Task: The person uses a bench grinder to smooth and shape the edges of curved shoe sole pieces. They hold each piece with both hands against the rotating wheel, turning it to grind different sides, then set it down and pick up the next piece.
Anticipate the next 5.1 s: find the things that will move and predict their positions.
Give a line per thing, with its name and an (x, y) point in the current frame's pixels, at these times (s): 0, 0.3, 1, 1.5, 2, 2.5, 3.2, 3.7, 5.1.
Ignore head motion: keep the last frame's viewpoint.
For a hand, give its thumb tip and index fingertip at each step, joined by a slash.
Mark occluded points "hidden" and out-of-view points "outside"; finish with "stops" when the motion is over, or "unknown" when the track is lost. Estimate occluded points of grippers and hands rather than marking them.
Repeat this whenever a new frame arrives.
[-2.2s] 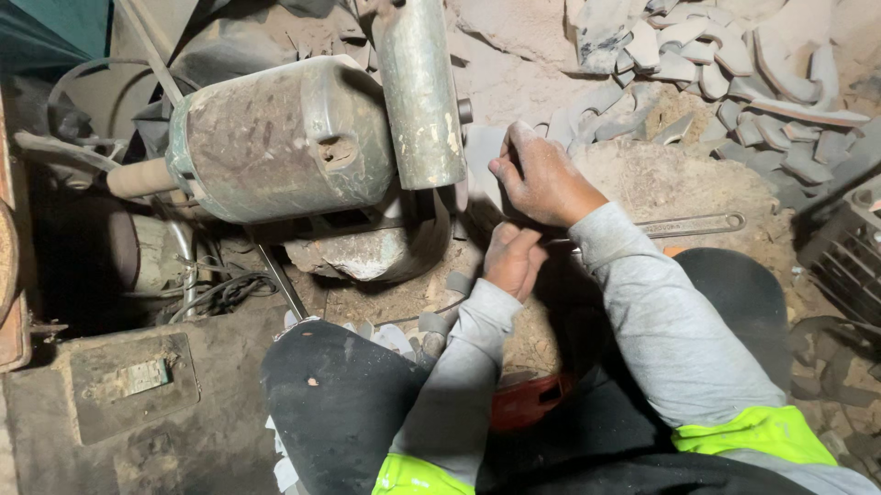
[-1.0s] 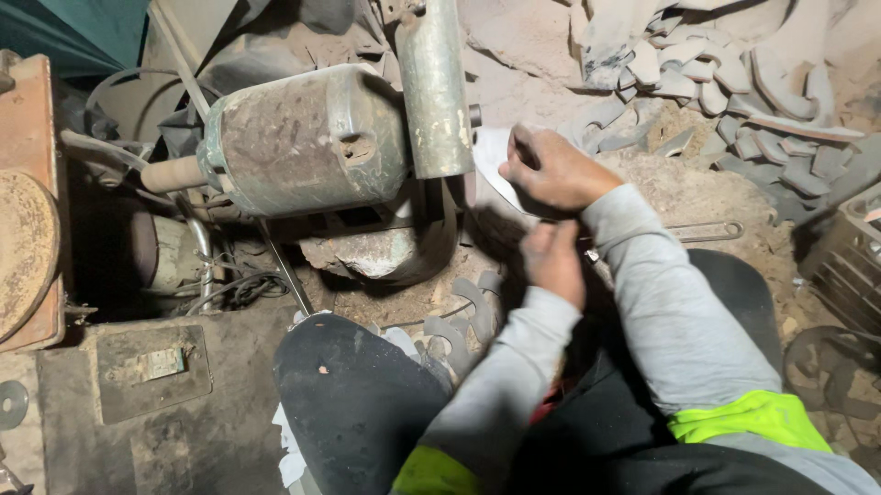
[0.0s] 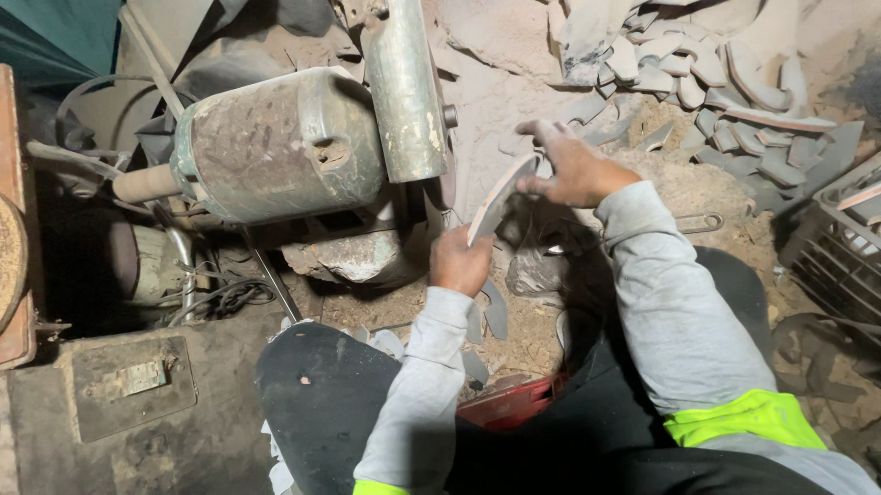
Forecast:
curved grey sole piece with orange-striped edge: (501, 197) (494, 226) (539, 217) (530, 217) (493, 190) (490, 193) (487, 237) (479, 229) (475, 184)
left hand: (488, 236)/(486, 234) (487, 248)/(491, 249) (495, 250)/(501, 221) (494, 232)/(504, 222) (485, 231)/(493, 229) (480, 232)/(488, 226) (454, 275)/(450, 262) (436, 262)/(433, 244) (483, 233)/(474, 218)
right hand: (513, 187)/(512, 144) (514, 227)/(510, 212) (533, 199)/(540, 215) (519, 205)/(524, 213) (491, 181)/(491, 180) (485, 178)/(483, 176) (508, 242)/(514, 235) (505, 237)/(480, 219) (482, 213)/(486, 183)

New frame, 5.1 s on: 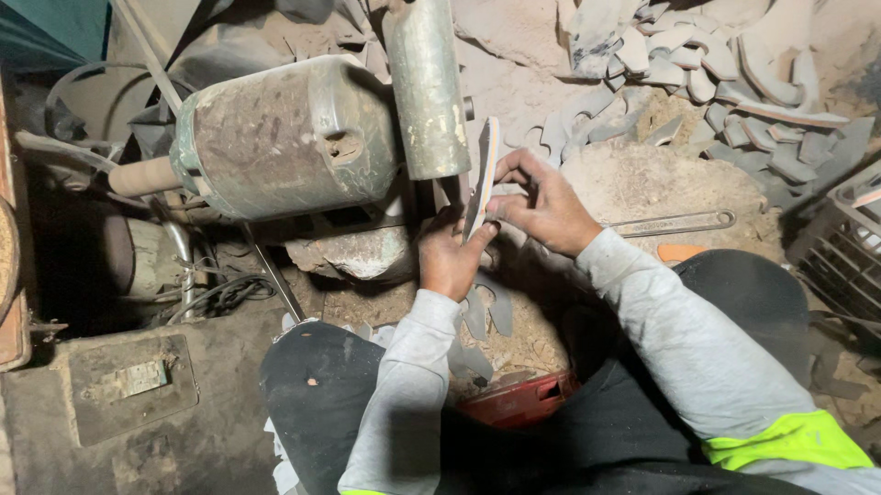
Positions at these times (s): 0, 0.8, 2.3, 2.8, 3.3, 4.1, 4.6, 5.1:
curved grey sole piece with orange-striped edge: (483, 179) (477, 180) (475, 205) (476, 195) (479, 206) (496, 204) (513, 236) (478, 178)
left hand: (491, 229)/(480, 213) (493, 221)/(483, 191) (499, 256)/(487, 217) (496, 250)/(482, 214) (498, 256)/(479, 212) (492, 250)/(466, 207) (518, 273)/(495, 240) (497, 231)/(485, 209)
right hand: (491, 209)/(496, 177) (486, 192)/(487, 168) (483, 224)/(485, 191) (481, 220)/(485, 186) (486, 230)/(488, 194) (511, 224)/(492, 170) (520, 210)/(536, 166) (490, 199)/(487, 172)

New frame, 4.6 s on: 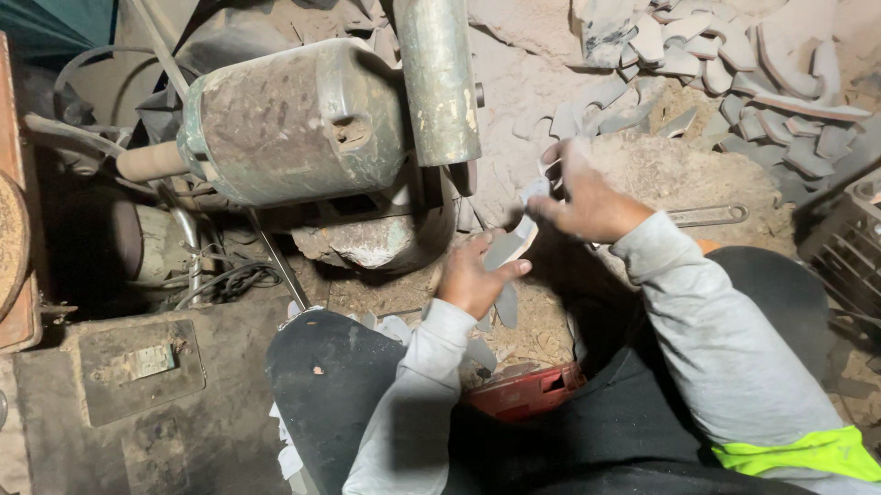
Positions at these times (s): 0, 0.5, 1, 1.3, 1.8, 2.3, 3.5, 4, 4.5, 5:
curved grey sole piece with orange-striped edge: (520, 228) (486, 168) (484, 175) (515, 219) (492, 267) (520, 201) (505, 179) (489, 186) (491, 205) (500, 179)
left hand: (525, 265)/(502, 232) (504, 223)/(493, 200) (505, 221)/(498, 197) (491, 264)/(477, 221) (507, 267)/(480, 295) (517, 241)/(504, 223) (507, 232)/(501, 211) (504, 225)/(501, 191) (509, 254)/(509, 234) (514, 236)/(505, 198)
right hand: (528, 202)/(545, 157) (498, 190)/(496, 162) (493, 185)/(493, 159) (544, 229)/(549, 213) (522, 293)/(505, 260) (552, 193)/(561, 171) (504, 193)/(510, 157) (494, 182)/(502, 154) (493, 214)/(499, 197) (503, 188)/(507, 164)

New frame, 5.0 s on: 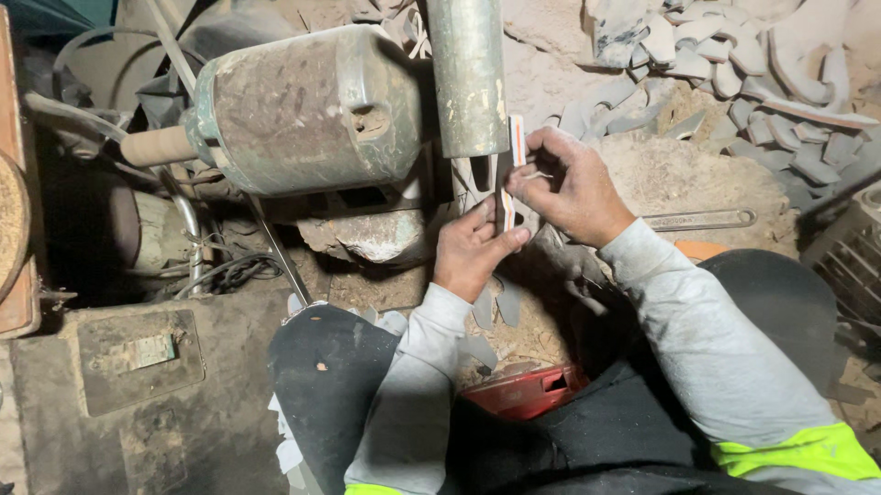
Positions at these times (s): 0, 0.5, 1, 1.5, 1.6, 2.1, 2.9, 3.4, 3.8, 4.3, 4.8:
curved grey sole piece with orange-striped edge: (509, 176) (500, 187) (508, 213) (501, 203) (499, 210) (496, 196) (508, 173) (501, 183) (509, 189) (497, 208) (496, 288)
left hand: (522, 234)/(513, 196) (515, 230)/(515, 202) (517, 261)/(500, 228) (517, 255)/(520, 245) (519, 267)/(520, 256) (513, 255)/(517, 236) (519, 232)/(514, 189) (517, 228)/(514, 190) (518, 243)/(499, 203) (518, 258)/(513, 230) (449, 269)/(440, 261)
right hand: (514, 185)/(518, 161) (506, 181)/(511, 158) (511, 221)/(512, 205) (504, 204)/(513, 193) (503, 220)/(511, 204) (503, 201)/(514, 192) (510, 183)/(518, 159) (508, 180)/(516, 157) (513, 198)/(515, 174) (500, 212)/(503, 198) (551, 252)/(543, 230)

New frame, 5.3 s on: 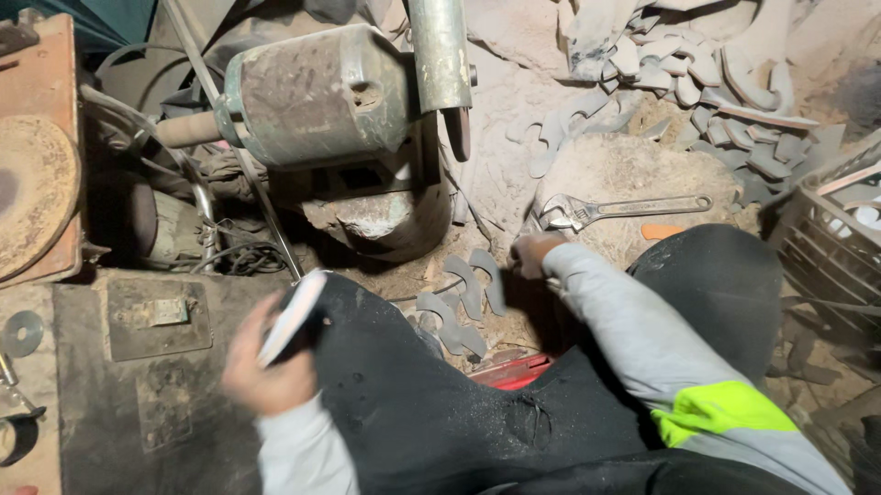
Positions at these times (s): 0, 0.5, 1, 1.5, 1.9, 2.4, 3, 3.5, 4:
curved grey sole piece: (447, 323) (443, 312) (449, 284) (510, 162) (524, 130) (515, 136) (516, 140) (509, 155) (519, 114)
left hand: (307, 316)/(273, 299) (315, 453)/(308, 450) (231, 350)/(218, 338) (521, 245)/(515, 236) (541, 219)/(551, 228) (546, 234)/(549, 238) (539, 240)/(539, 249) (539, 232)/(533, 224) (584, 162)/(598, 143)
right hand: (522, 274)/(518, 261) (443, 326)/(462, 317) (430, 304)/(445, 284) (479, 154)/(491, 148) (497, 143)/(503, 139) (496, 158)/(499, 153) (501, 158)/(504, 166) (505, 173)/(514, 177) (494, 158)/(506, 160)

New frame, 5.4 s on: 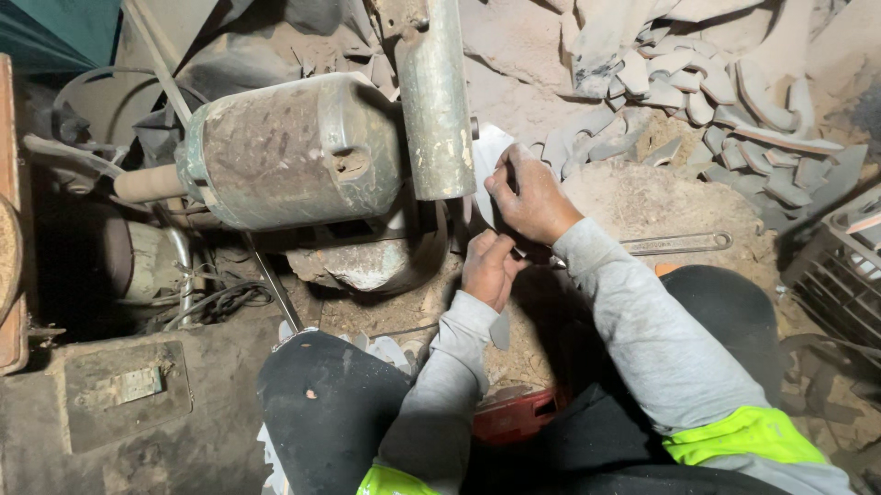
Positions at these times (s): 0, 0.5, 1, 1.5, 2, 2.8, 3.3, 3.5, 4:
curved grey sole piece: (486, 172) (486, 151) (487, 191) (500, 236) (506, 220) (497, 200) (509, 248) (523, 234) (508, 209)
left hand: (510, 237)/(502, 248) (496, 201)/(502, 196) (558, 250)/(560, 252) (501, 244)/(495, 242) (507, 256)/(516, 261) (496, 235)/(513, 242) (528, 289)/(531, 294) (556, 268)/(563, 272) (572, 248)/(571, 272)
right hand: (490, 178)/(501, 171) (483, 138)/(495, 131) (496, 194)/(508, 182) (524, 247)/(506, 201) (502, 196)/(513, 195) (487, 171)/(492, 169) (496, 230)/(517, 218) (504, 215)/(511, 206) (492, 198)/(497, 190)

